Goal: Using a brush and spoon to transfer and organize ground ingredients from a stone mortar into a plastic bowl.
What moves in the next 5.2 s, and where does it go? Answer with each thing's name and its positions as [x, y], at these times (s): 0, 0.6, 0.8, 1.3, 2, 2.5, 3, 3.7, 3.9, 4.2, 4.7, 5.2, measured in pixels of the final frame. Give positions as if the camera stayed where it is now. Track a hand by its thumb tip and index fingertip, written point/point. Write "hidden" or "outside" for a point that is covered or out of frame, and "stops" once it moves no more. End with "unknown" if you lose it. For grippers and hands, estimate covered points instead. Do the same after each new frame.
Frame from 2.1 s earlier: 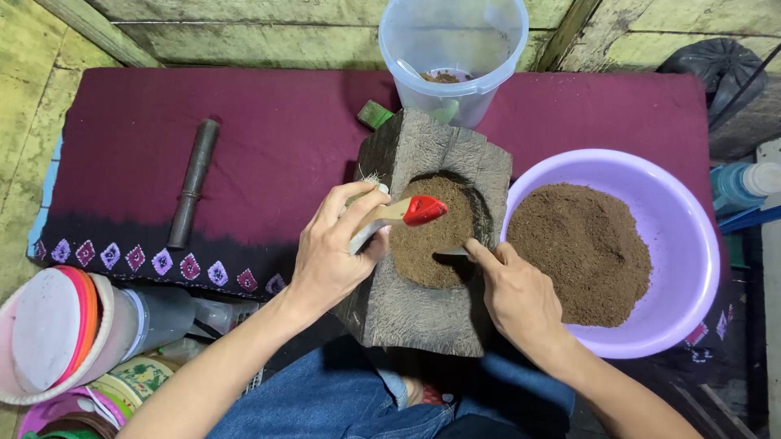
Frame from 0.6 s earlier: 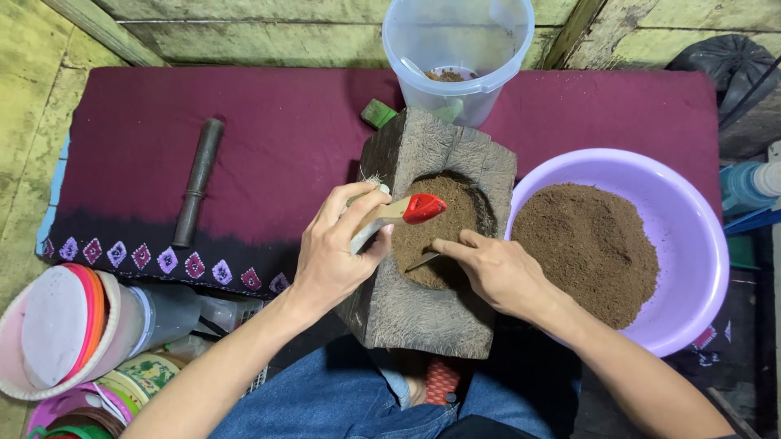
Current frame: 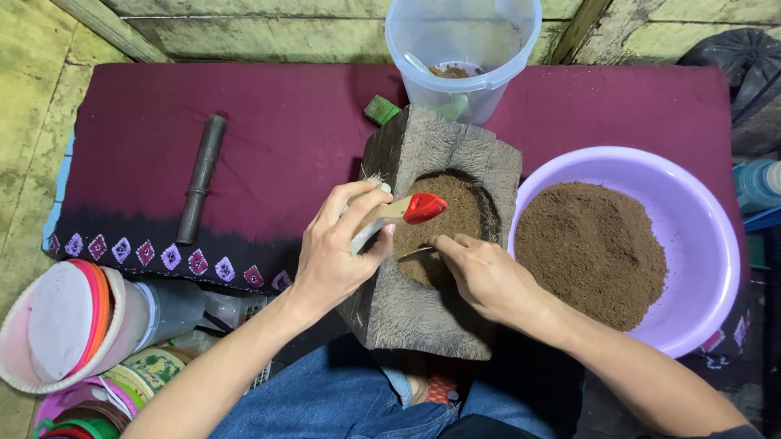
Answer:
paintbrush with red-tipped wooden handle: [382, 211] [383, 210] [383, 210] [382, 210] [379, 209] [380, 208] [378, 209] [378, 209] [377, 208] [375, 207] [435, 241] [480, 251]
metal spoon: [437, 249] [438, 245] [447, 260] [450, 262] [466, 256] [488, 245] [485, 244] [476, 251] [474, 250] [472, 256] [490, 250] [598, 255]
left hand: [390, 225]/[392, 199] [390, 223]/[392, 198] [391, 226]/[392, 198] [392, 225]/[392, 197] [391, 226]/[389, 198] [391, 225]/[389, 198] [390, 227]/[388, 200] [392, 227]/[388, 198] [391, 225]/[388, 197] [381, 217]/[388, 189] [441, 273]/[433, 238] [483, 270]/[487, 251]
right hand: [451, 256]/[434, 252] [459, 252]/[448, 252] [473, 269]/[455, 264] [475, 271]/[455, 264] [490, 261]/[467, 256] [498, 250]/[488, 243] [493, 252]/[480, 244] [476, 256]/[474, 258] [471, 262]/[462, 256] [464, 266]/[457, 255] [480, 258]/[494, 257] [581, 262]/[597, 265]

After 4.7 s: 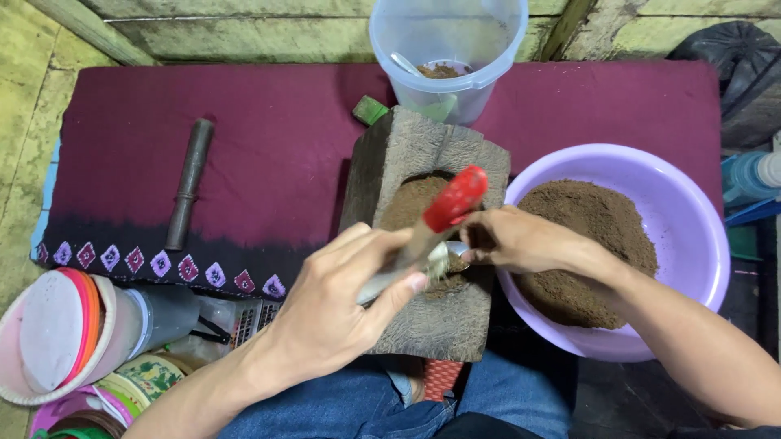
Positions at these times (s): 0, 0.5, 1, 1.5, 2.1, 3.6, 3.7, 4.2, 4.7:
paintbrush with red-tipped wooden handle: [415, 248] [466, 253] [460, 233] [357, 207] [353, 214] [363, 226] stops
metal spoon: [478, 250] [587, 253] [619, 243] [486, 264] [428, 222] [432, 260] [440, 265] [432, 258] [457, 226]
left hand: [421, 280]/[413, 244] [468, 273]/[474, 253] [472, 252]/[483, 228] [366, 213]/[368, 188] [358, 220]/[361, 196] [376, 229]/[373, 206] stops
right hand: [469, 258]/[482, 257] [570, 260]/[586, 262] [632, 260]/[626, 240] [502, 277]/[485, 267] [424, 230]/[432, 230] [447, 270]/[429, 260] [456, 268]/[436, 262] [436, 257]/[425, 254] [468, 234]/[455, 225]

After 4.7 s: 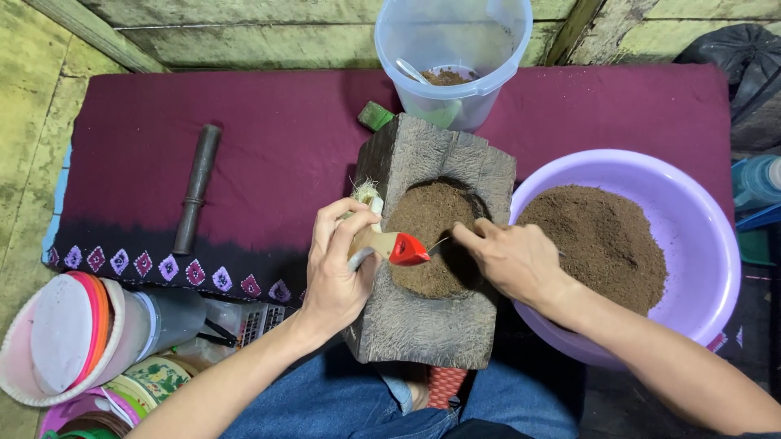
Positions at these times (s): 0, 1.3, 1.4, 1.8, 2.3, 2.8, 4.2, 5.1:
paintbrush with red-tipped wooden handle: [371, 238] [371, 237] [371, 237] [370, 236] [343, 225] [455, 301] [351, 225] [361, 242]
metal spoon: [464, 234] [476, 251] [475, 251] [472, 257] [468, 262] [545, 245] [473, 254] [442, 266]
left hand: [384, 241]/[379, 218] [378, 242]/[379, 219] [379, 243]/[378, 220] [379, 243]/[378, 220] [358, 229]/[359, 212] [456, 323]/[460, 305] [365, 228]/[366, 210] [368, 244]/[376, 230]
right hand: [474, 243]/[462, 233] [473, 256]/[498, 261] [474, 259]/[500, 267] [460, 267]/[487, 271] [461, 285]/[480, 277] [553, 254]/[559, 261] [478, 258]/[458, 254] [451, 266]/[443, 269]

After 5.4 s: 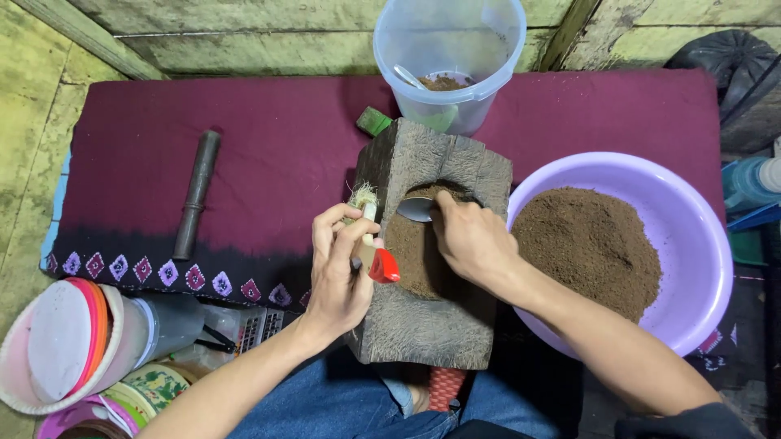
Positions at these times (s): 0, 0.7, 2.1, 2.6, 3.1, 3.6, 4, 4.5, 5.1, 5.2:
metal spoon: [443, 213] [453, 219] [433, 251] [444, 246] [441, 264] [432, 238] [453, 266] [446, 245] [452, 265] [456, 267]
right hand: [436, 226]/[444, 223] [449, 230]/[460, 229] [430, 254]/[433, 256] [446, 256]/[451, 250] [441, 270]/[438, 268] [428, 247]/[436, 247] [473, 272]/[456, 270] [453, 249]/[447, 252] [464, 269]/[445, 264] [475, 273]/[456, 267]

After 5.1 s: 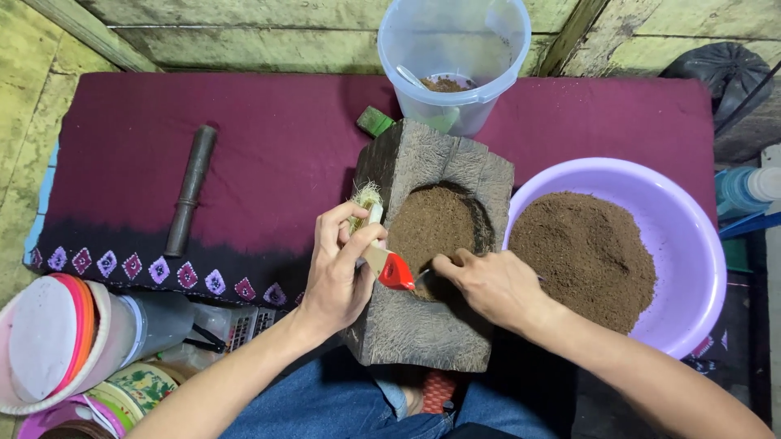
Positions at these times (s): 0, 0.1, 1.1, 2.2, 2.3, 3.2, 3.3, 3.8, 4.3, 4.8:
paintbrush with red-tipped wooden handle: [371, 245] [371, 245] [371, 247] [371, 246] [371, 246] [436, 289] [446, 291] [479, 246] [455, 197] [393, 223]
metal spoon: [449, 267] [454, 269] [477, 242] [474, 256] [474, 254] [501, 260] [527, 254] [617, 286] [571, 252] [493, 221]
left hand: [372, 247]/[385, 238] [372, 246]/[384, 239] [372, 247]/[385, 237] [376, 245]/[386, 239] [377, 244]/[385, 238] [451, 307]/[451, 274] [458, 316]/[458, 284] [481, 262]/[487, 246] [466, 205]/[479, 184] [400, 212]/[414, 202]
right hand: [462, 271]/[442, 266] [472, 275]/[453, 269] [494, 246]/[480, 242] [465, 267]/[465, 259] [461, 267]/[468, 257] [477, 265]/[496, 260] [502, 257]/[521, 258] [608, 285]/[613, 287] [582, 262]/[569, 248] [496, 230]/[485, 221]

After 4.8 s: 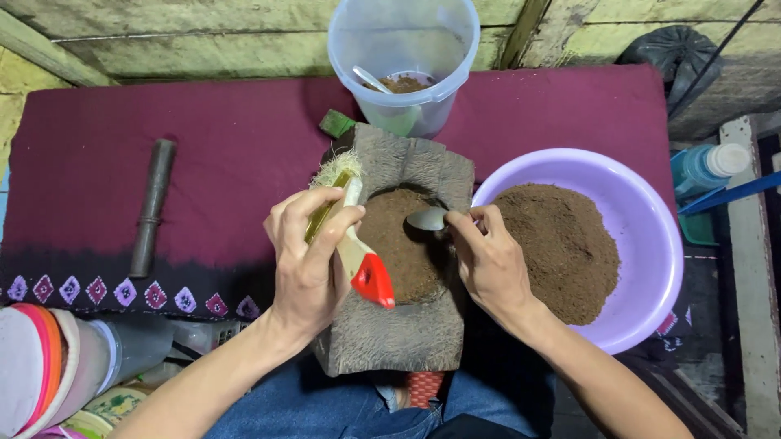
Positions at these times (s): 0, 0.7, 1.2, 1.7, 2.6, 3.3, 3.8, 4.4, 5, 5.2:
metal spoon: [454, 221] [454, 243] [468, 269] [470, 279] [454, 239] [455, 248] [446, 226] [448, 219] [406, 214] [398, 256]
left hand: [352, 222]/[364, 211] [336, 239]/[349, 237] [340, 245]/[351, 234] [339, 248]/[352, 233] [324, 248]/[351, 225] [336, 245]/[364, 228] [341, 245]/[364, 227] [339, 243]/[366, 225] [341, 243]/[358, 218] [343, 241]/[355, 215]
right hand: [457, 229]/[446, 221] [452, 249]/[444, 237] [458, 278]/[462, 269] [455, 280]/[463, 277] [451, 249]/[448, 233] [452, 264]/[445, 246] [440, 247]/[436, 225] [452, 234]/[442, 219] [403, 243]/[411, 234] [395, 265]/[398, 257]

